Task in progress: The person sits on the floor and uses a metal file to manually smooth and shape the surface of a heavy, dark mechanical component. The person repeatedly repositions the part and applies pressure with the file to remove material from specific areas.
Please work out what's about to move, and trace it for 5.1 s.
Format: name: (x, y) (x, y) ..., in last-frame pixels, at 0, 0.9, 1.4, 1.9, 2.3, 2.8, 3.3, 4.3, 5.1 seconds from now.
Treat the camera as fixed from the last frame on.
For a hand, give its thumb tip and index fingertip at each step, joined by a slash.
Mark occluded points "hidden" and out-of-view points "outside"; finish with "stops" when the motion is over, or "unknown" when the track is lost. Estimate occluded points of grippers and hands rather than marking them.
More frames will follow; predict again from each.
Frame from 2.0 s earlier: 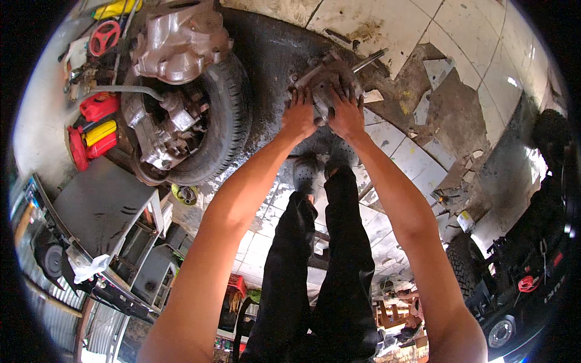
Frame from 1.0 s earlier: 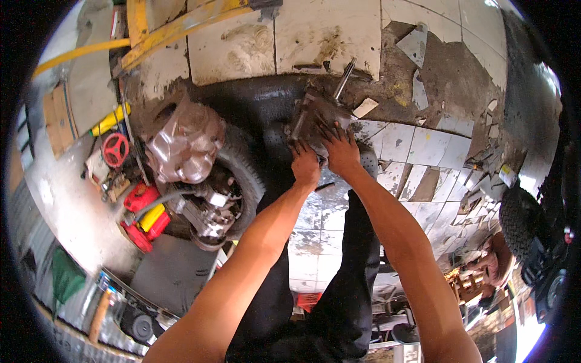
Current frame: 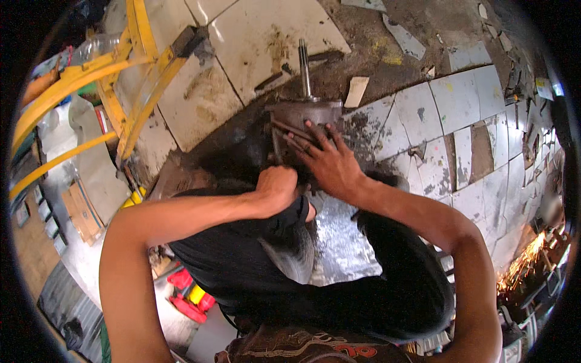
dark metal gearbox housing with shaft: (305, 136) (308, 125) (305, 121) (307, 122) (308, 127) (296, 148) (295, 156) (298, 151) (290, 151)
left hand: (293, 188)/(285, 185) (320, 170)/(305, 155) (307, 158)/(300, 142) (314, 158)/(305, 143) (307, 162)/(299, 148) (252, 166)/(242, 155) (248, 185)/(240, 161) (252, 181)/(265, 151) (249, 183)/(260, 152)
right hand: (312, 169)/(290, 142) (328, 151)/(309, 121) (318, 140)/(307, 118) (330, 140)/(310, 113) (318, 148)/(310, 117) (300, 154)/(310, 136) (317, 168)/(333, 146) (304, 167)/(321, 153) (288, 138)/(303, 112)

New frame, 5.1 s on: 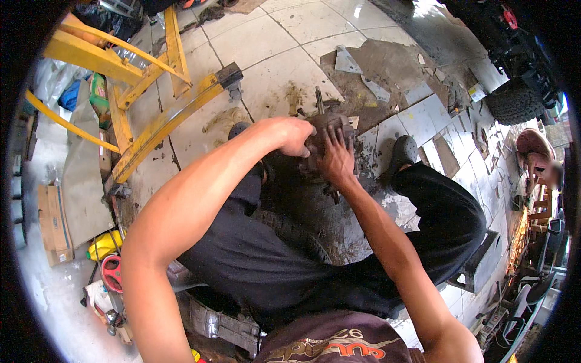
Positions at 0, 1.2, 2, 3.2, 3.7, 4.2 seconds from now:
left hand: (304, 156)/(309, 137) (304, 158)/(309, 139) (303, 156)/(307, 136) (302, 158)/(307, 141) (294, 155)/(298, 140) (313, 124)/(301, 122)
right hand: (318, 144)/(328, 124) (325, 138)/(332, 119) (328, 134)/(334, 119) (329, 137)/(334, 119) (318, 138)/(322, 118) (336, 151)/(336, 134)

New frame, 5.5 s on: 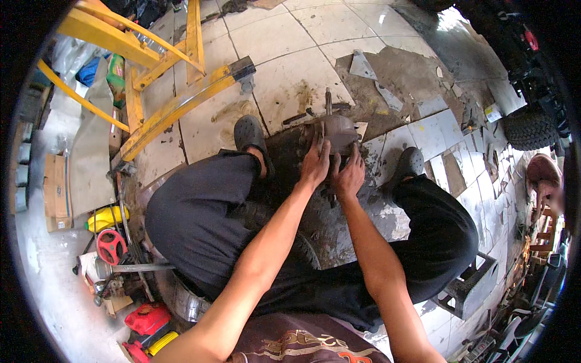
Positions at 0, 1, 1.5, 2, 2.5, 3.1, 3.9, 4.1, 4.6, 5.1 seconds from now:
left hand: (329, 139)/(324, 126) (335, 130)/(314, 115) (342, 128)/(325, 111) (339, 131)/(322, 126) (343, 135)/(329, 136) (339, 148)/(316, 132) (339, 141)/(309, 124) (341, 142)/(317, 132) (342, 134)/(310, 125) (330, 124)/(298, 122)

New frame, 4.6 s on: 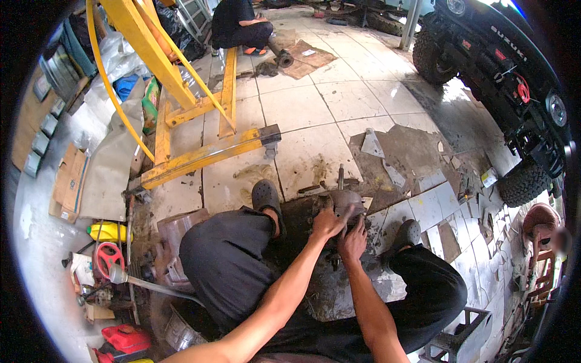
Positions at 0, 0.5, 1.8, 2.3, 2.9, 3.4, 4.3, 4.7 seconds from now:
left hand: (353, 207)/(326, 197) (343, 198)/(315, 193) (346, 200)/(323, 202) (340, 212)/(325, 203) (350, 213)/(338, 215) (341, 213)/(323, 198) (345, 216)/(326, 207) (350, 219)/(324, 202)

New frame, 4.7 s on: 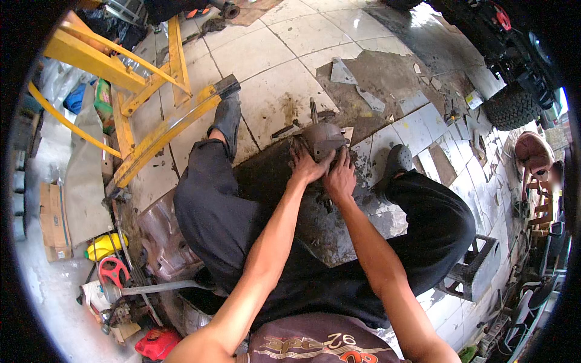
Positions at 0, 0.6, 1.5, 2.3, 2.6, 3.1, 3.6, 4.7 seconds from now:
left hand: (332, 153)/(300, 141) (331, 156)/(308, 139) (331, 155)/(303, 134) (331, 157)/(311, 148) (331, 155)/(312, 149) (319, 146)/(309, 153) (331, 146)/(304, 147) (334, 152)/(310, 144)

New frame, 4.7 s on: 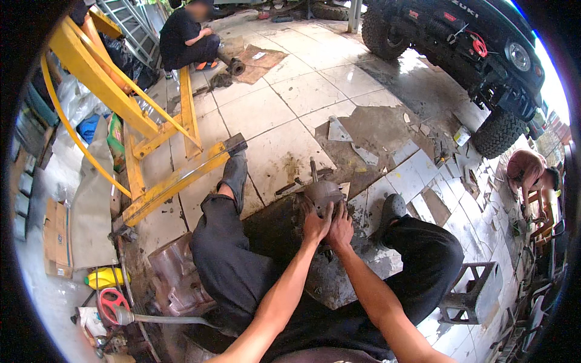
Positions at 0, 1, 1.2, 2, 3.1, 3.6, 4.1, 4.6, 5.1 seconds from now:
left hand: (334, 206)/(312, 200) (320, 213)/(307, 204) (321, 211)/(307, 202) (320, 206)/(306, 202) (329, 209)/(316, 203) (329, 211)/(313, 202) (336, 222)/(313, 203) (330, 217)/(310, 200) (331, 213)/(312, 203)

